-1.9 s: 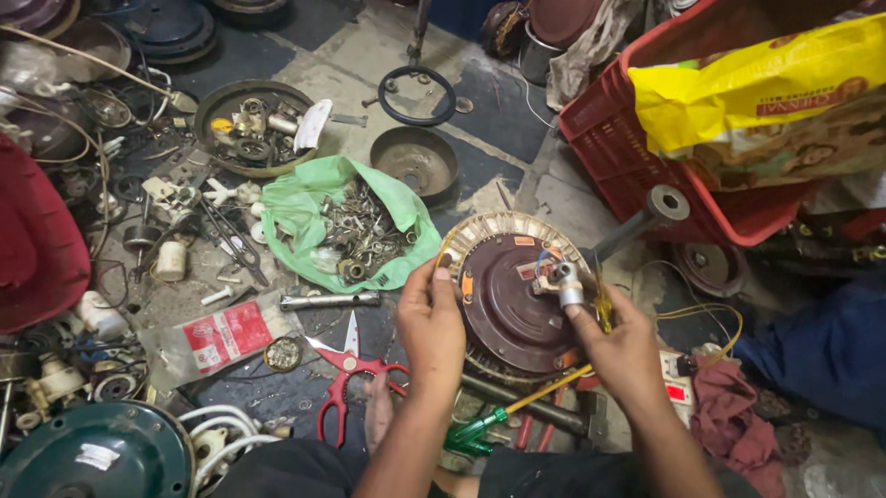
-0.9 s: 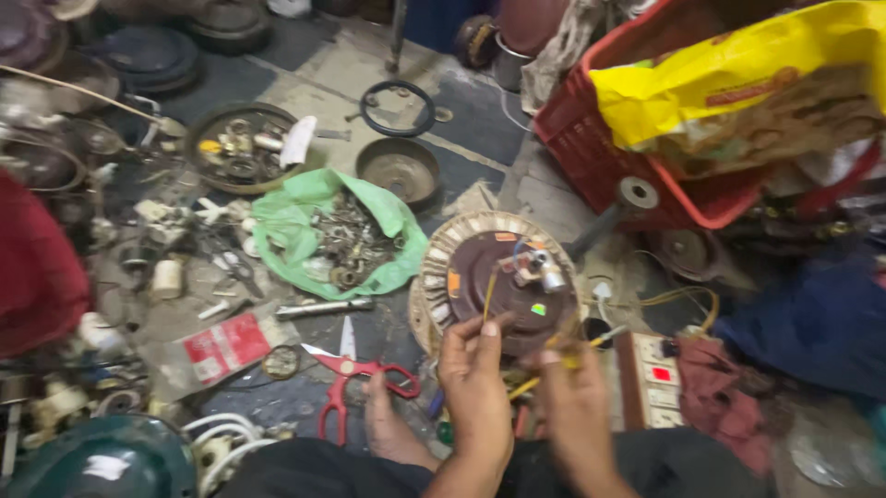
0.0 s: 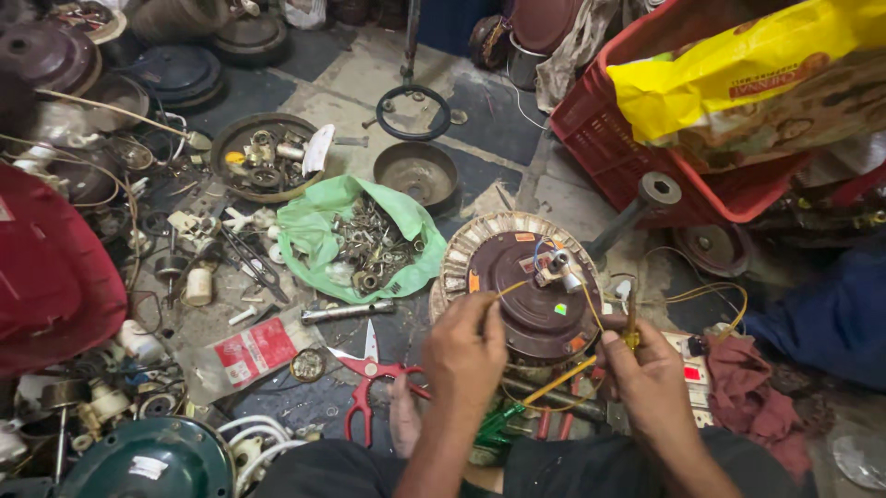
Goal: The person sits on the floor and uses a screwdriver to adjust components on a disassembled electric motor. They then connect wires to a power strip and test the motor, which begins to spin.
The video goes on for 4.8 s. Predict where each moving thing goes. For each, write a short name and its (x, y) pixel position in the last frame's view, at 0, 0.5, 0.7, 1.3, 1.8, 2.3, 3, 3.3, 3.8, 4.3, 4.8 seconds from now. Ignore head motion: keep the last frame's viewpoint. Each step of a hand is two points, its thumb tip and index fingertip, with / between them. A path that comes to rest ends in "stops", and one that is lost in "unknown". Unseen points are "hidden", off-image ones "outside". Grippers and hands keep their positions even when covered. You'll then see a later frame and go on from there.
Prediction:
long screwdriver with green handle and yellow shaft: (533, 397) (533, 397) (533, 397) (533, 397) (533, 397) (533, 397) (533, 397) (533, 397) (533, 397) (533, 397) (576, 388)
small yellow tester screwdriver: (631, 329) (633, 329) (634, 329) (634, 329) (648, 332) (673, 334) (700, 337) (702, 342) (711, 393) (707, 385) (704, 377)
yellow test wires: (547, 401) (552, 403) (552, 403) (550, 404) (547, 399) (416, 329) (394, 383) (401, 398) (498, 423) stops
left hand: (490, 306)/(488, 297) (505, 300)/(502, 291) (504, 299)/(503, 289) (489, 298)/(486, 291) (463, 309)/(459, 309) (421, 342)/(414, 338) (371, 337)/(368, 334) (359, 343)/(348, 335) (344, 433)/(233, 407) (528, 402)/(515, 350) (499, 335)/(461, 301)
right hand: (608, 337)/(602, 323) (609, 334)/(602, 321) (611, 334)/(604, 321) (607, 334)/(601, 321) (611, 334)/(607, 326) (667, 361)/(663, 337) (701, 336)/(721, 339) (732, 325)/(735, 343) (749, 344)/(787, 351) (575, 435)/(559, 417) (545, 429)/(538, 404)

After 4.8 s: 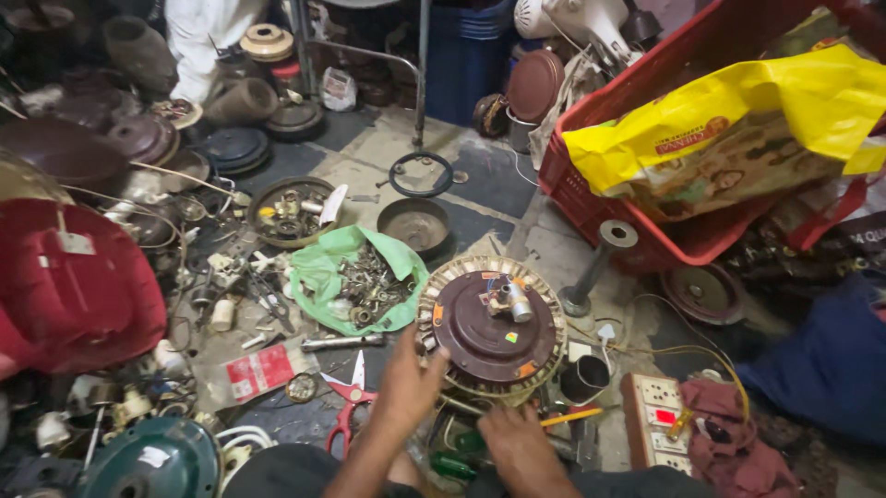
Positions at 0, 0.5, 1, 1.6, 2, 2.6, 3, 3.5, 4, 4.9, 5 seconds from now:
long screwdriver with green handle and yellow shaft: (543, 422) (742, 307) (686, 275) (692, 288) (692, 288) (681, 261) (651, 359) (720, 344) (660, 316) (638, 305) (640, 292)
left hand: (442, 352)/(416, 323) (439, 301)/(435, 285) (440, 300)/(435, 284) (441, 302)/(435, 286) (442, 302)/(435, 285) (438, 304)/(436, 289) (437, 313)/(431, 298) (442, 310)/(426, 299) (517, 379)/(518, 360) (521, 379)/(510, 368) (521, 376)/(510, 367)
right hand: (485, 443)/(479, 419) (779, 259)/(773, 264) (703, 213)/(695, 222) (717, 221)/(704, 236) (720, 211)/(705, 232) (735, 177)/(729, 216) (682, 283)/(660, 292) (850, 312)/(794, 294) (794, 263)/(721, 256) (731, 193)/(663, 222) (746, 191)/(679, 215)

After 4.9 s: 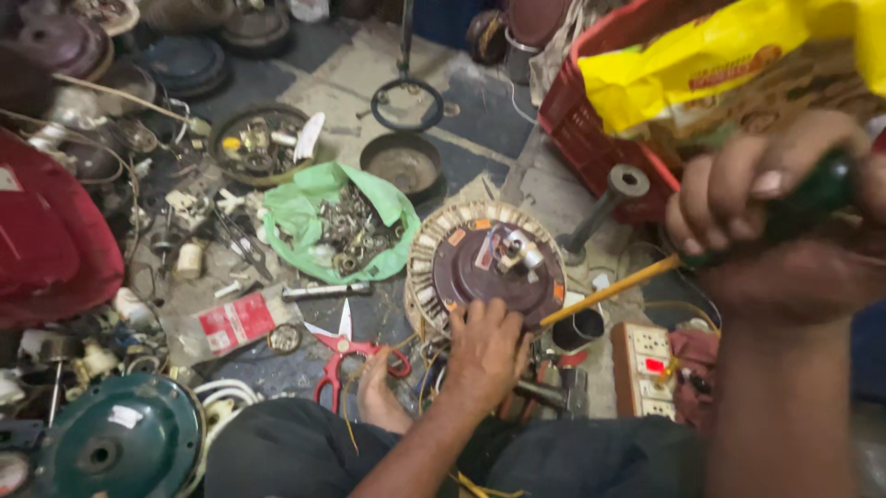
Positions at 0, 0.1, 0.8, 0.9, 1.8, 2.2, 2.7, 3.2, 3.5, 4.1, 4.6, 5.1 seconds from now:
long screwdriver with green handle and yellow shaft: (667, 266) (672, 247) (640, 228) (642, 234) (574, 178) (467, 147) (493, 147) (492, 142) (482, 136) (656, 155) hidden hidden
left hand: (528, 339)/(516, 328) (528, 337)/(517, 327) (489, 321)/(497, 269) (488, 313)/(497, 270) (422, 273)/(414, 244) (432, 255)/(427, 236) (434, 249)/(431, 240) (439, 254)/(425, 241) (437, 254)/(430, 250) (432, 261)/(416, 245) (522, 262)/(546, 247) (546, 271)/(524, 223)
right hand: (872, 143)/(757, 178) (880, 140)/(772, 169) (842, 118)/(734, 159) (833, 150)/(744, 172) (786, 81)/(699, 84) (601, 76)/(558, 78) (600, 76)/(567, 85) (596, 59)/(567, 74) (574, 67)/(552, 81) (787, 25)/(748, 55) (530, 481)/(526, 473) outside/(498, 495)

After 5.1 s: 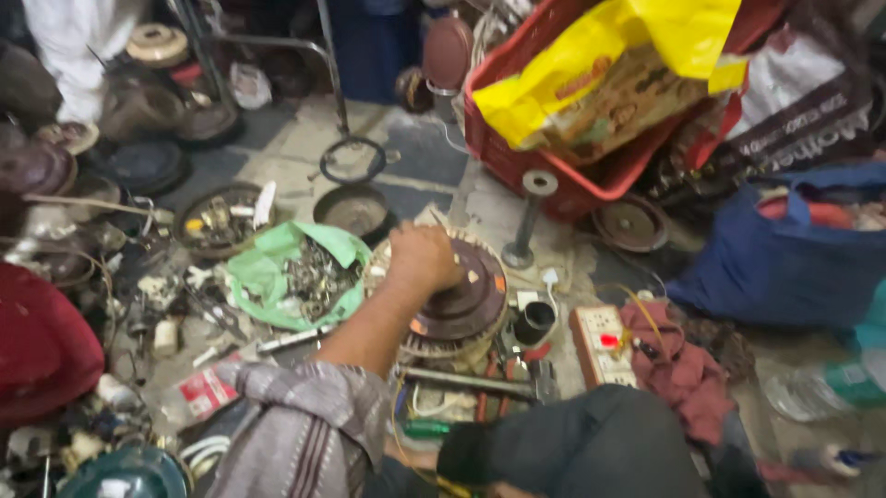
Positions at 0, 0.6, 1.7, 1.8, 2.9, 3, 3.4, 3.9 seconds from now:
dark marker pen with blue tip: (401, 400) (401, 400) hidden hidden (508, 460) (533, 408) (564, 322) (532, 323)
left hand: (463, 267)/(439, 232) (463, 276)/(451, 219) (398, 388)/(396, 388) (405, 409)/(405, 408) (244, 353)/(255, 346) (260, 347)/(263, 332) (390, 297)/(380, 290) (394, 295)/(384, 285)
right hand: (464, 491)/(465, 480) outside (499, 480)/(496, 475) (493, 481)/(488, 463) (498, 461)/(499, 428) (529, 436)/(536, 388) (546, 321)/(534, 311) (499, 318)/(500, 308)

